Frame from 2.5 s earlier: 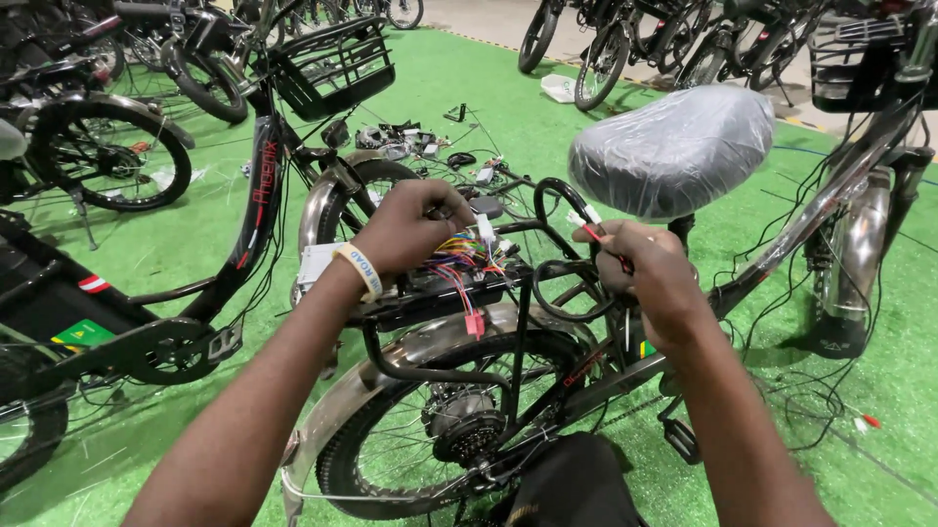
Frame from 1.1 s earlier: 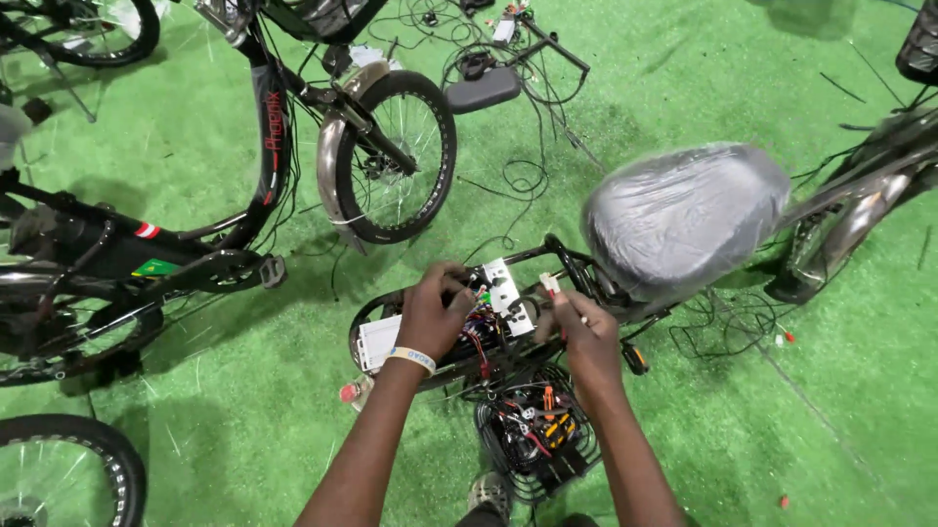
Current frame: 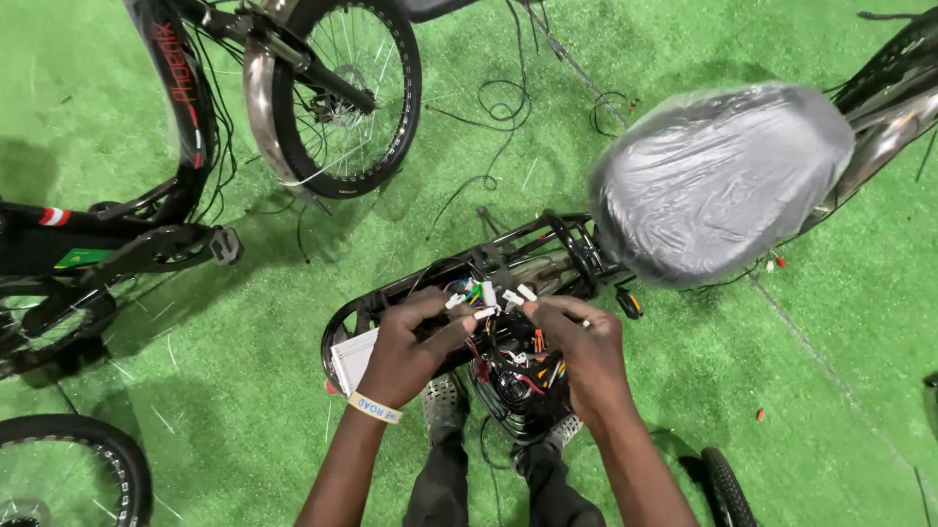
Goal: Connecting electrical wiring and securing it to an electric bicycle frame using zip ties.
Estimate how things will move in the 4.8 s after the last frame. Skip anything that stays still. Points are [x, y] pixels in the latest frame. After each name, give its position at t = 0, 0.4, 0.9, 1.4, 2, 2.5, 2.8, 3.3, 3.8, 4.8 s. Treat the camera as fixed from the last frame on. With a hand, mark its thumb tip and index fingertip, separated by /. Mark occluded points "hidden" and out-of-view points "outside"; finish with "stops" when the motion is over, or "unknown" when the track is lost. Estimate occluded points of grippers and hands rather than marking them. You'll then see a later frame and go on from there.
silver controller box with coloured wires: [358, 359] [345, 343] [338, 344] [345, 342] [352, 337] [354, 338] [354, 346] [355, 348] [364, 346] [365, 338]
black and red cable with white connectors: [536, 310] [519, 312] [506, 316] [510, 321] [519, 328] [552, 332] [549, 332] [519, 322] [519, 336] [521, 338]
white zip tie: hidden [564, 331] [549, 326] [550, 330] [545, 345] [590, 322] [581, 313] hidden hidden hidden
left hand: [469, 319]/[467, 315] [459, 297]/[461, 301] [450, 303]/[453, 314] [459, 305]/[458, 322] [477, 314]/[467, 313] [465, 295]/[473, 296] [454, 305]/[467, 284] [466, 305]/[468, 301] [480, 317]/[482, 316] [478, 312]/[487, 313]
right hand: [524, 308]/[529, 303] [507, 307]/[511, 303] [495, 312]/[496, 309] [498, 318]/[497, 321] [504, 321]/[505, 320] [559, 296]/[546, 295] [556, 299]/[546, 275] [523, 315]/[520, 302] [527, 326]/[520, 314] [526, 322]/[515, 318]

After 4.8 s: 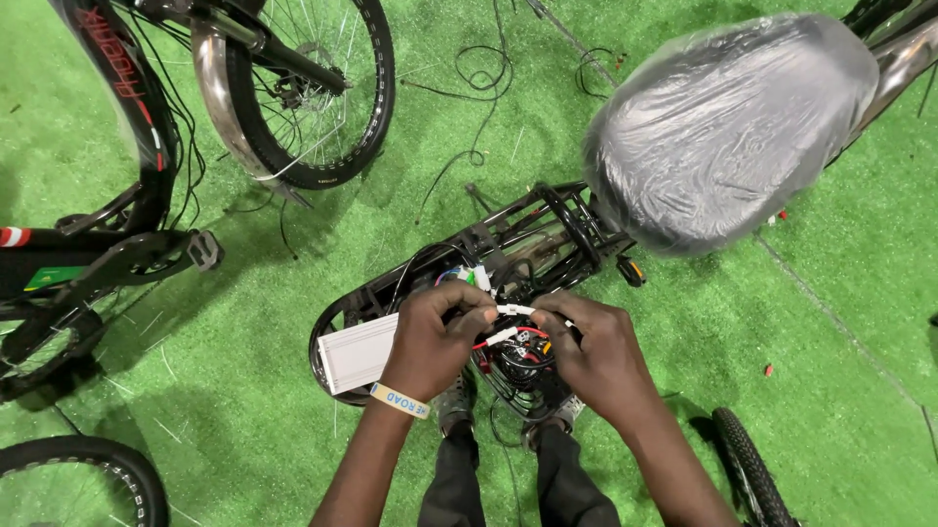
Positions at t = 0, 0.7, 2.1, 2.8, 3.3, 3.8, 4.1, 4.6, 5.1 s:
silver controller box with coloured wires: [359, 353] [358, 355] [353, 363] [355, 358] [357, 359] [358, 359] [349, 363] [320, 362] [316, 343]
black and red cable with white connectors: [538, 335] [535, 345] [522, 359] [521, 354] [518, 355] [518, 358] [514, 357] [477, 293] [487, 256]
left hand: [486, 310]/[497, 310] [489, 316]/[496, 317] [483, 329]/[485, 322] [474, 336]/[487, 327] [484, 326]/[494, 338] [483, 334]/[495, 342] [474, 337]/[486, 341] [401, 270]/[413, 271] [433, 365]/[436, 355]
right hand: [543, 317]/[529, 313] [537, 327]/[522, 328] [522, 337]/[517, 337] [525, 331]/[518, 333] [524, 323]/[511, 329] [525, 328]/[510, 339] [514, 327]/[496, 333] [479, 347]/[485, 311] [486, 312]/[481, 302]

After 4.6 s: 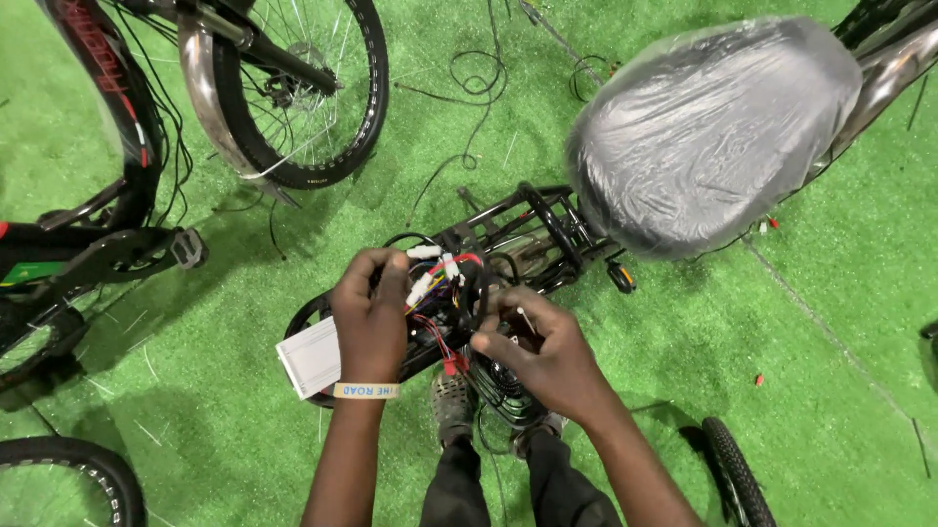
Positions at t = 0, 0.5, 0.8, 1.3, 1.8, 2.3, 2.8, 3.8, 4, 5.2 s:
silver controller box with coloured wires: [314, 357] [309, 338] [309, 338] [309, 338] hidden hidden hidden hidden hidden hidden
black and red cable with white connectors: [475, 287] [484, 250] [457, 279] [457, 279] hidden hidden hidden hidden hidden hidden
white zip tie: [525, 319] [514, 315] [533, 338] [550, 358] [546, 349] [543, 343] [540, 337] [536, 293] [537, 285] [547, 291]
left hand: [398, 263]/[410, 264] [430, 356]/[433, 346] [494, 411]/[497, 397] [511, 359]/[514, 359] [489, 375]/[493, 355] [525, 398]/[517, 379] [516, 378]/[512, 365] [528, 286]/[525, 281] [531, 288]/[525, 284] [523, 279]/[515, 269]
right hand: [477, 341]/[482, 305] [483, 306]/[479, 296] [556, 348]/[529, 340] [591, 350]/[593, 340] [502, 355]/[495, 352] [532, 289]/[528, 292] [559, 285]/[552, 288] [542, 301]/[541, 295] [542, 287]/[539, 284] [550, 310]/[550, 305]

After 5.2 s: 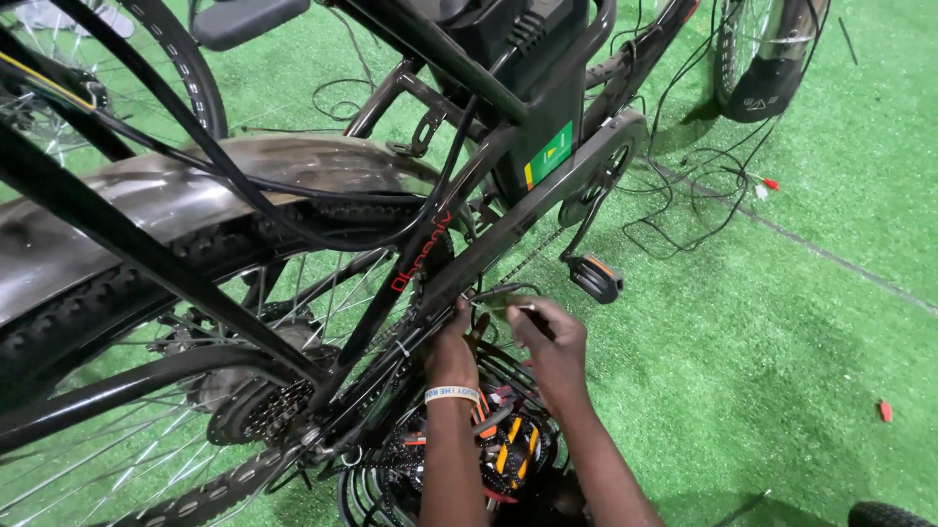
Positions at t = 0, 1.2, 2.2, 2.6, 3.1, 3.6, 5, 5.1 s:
white zip tie: [506, 305] [473, 286] [487, 294] [489, 296] [480, 291] [490, 291] [485, 287] [480, 284]
left hand: [465, 317]/[449, 308] [462, 297]/[460, 317] [485, 291]/[476, 291] [489, 290]/[480, 287] [489, 293]/[479, 291] [495, 301]/[497, 298] [471, 298]/[452, 310] [471, 305]/[453, 305]
right hand: [514, 310]/[512, 304] [481, 293]/[487, 290] [500, 309]/[506, 302] [499, 308]/[503, 303] [500, 311]/[499, 308] [508, 307]/[512, 306] [519, 296]/[513, 311] [522, 293]/[518, 300]

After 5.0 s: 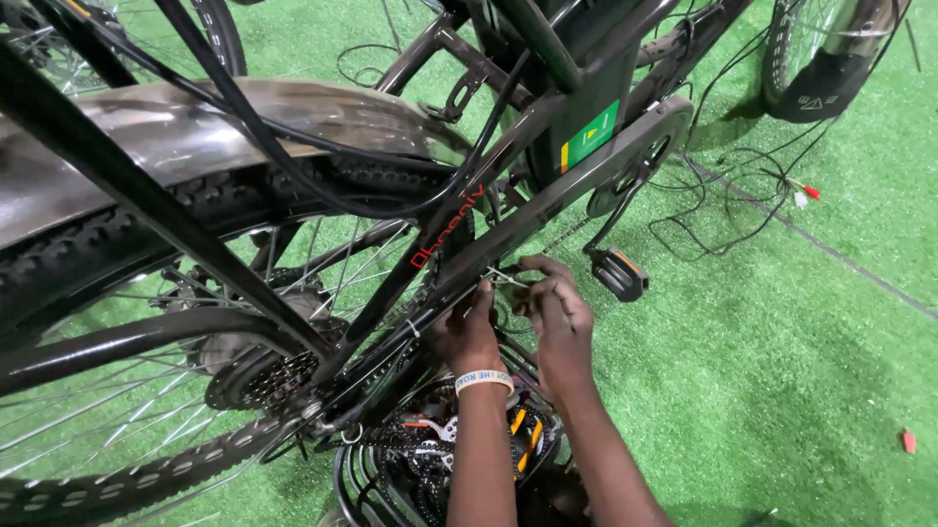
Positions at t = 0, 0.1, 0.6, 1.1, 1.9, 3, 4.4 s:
thin black motor cable: [528, 266] [528, 266] [528, 266] [528, 266] [528, 266] [528, 266] [601, 235]
left hand: [485, 286]/[464, 296] [484, 293]/[465, 292] [484, 284]/[484, 283] [481, 281]/[485, 286] [480, 287]/[486, 289] [491, 275]/[474, 270] [488, 279]/[491, 289]
right hand: [538, 287]/[530, 303] [541, 285]/[536, 292] [504, 292]/[517, 285] [515, 291]/[510, 302] [542, 274]/[530, 282] [553, 271]/[542, 287] [552, 268]/[547, 291]

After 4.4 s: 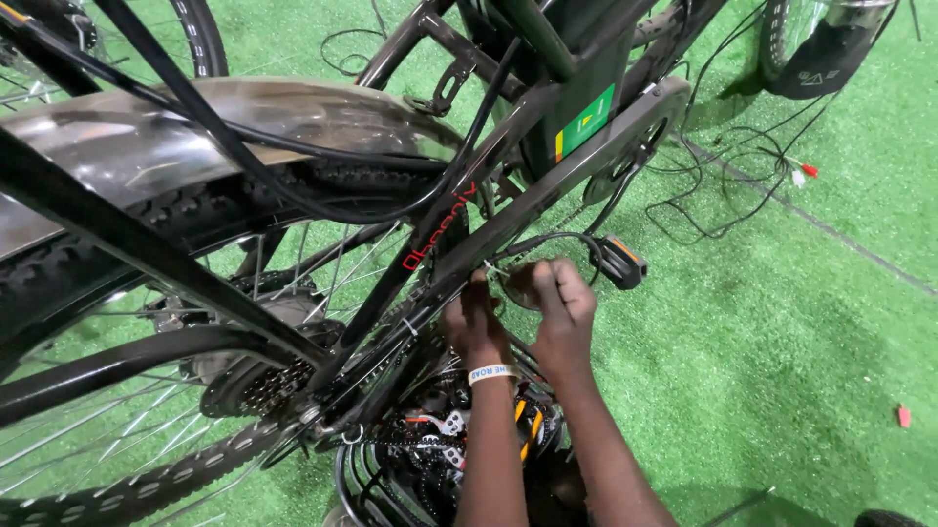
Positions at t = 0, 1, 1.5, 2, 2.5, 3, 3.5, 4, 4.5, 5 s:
white zip tie: [497, 269] [519, 303] [509, 285] stops
thin black motor cable: [579, 239] [584, 283] [601, 255] [586, 254] [566, 258] [558, 275] [552, 248] [555, 242] [558, 234] [548, 224]
black bicycle pedal with crank: [620, 262] [620, 262] [620, 262] [620, 262] [620, 262] [620, 262] [628, 256] [640, 260] [633, 263] [633, 263]
left hand: [480, 274]/[484, 283] [510, 291]/[505, 290] [524, 396]/[503, 352] [507, 345]/[488, 328] [502, 199]/[462, 192] [502, 131]/[543, 118] [531, 129]/[551, 117] [655, 145]/[643, 139] [455, 205]/[449, 94] [565, 239]/[527, 263]
right hand: [541, 264]/[537, 287] [594, 282]/[573, 308] [523, 247]/[502, 280] [499, 278]/[481, 284] [554, 261]/[560, 235] [543, 268]/[523, 275] [552, 240]/[554, 247] [559, 211]/[550, 213] [571, 205]/[570, 208] [551, 205]/[569, 207]

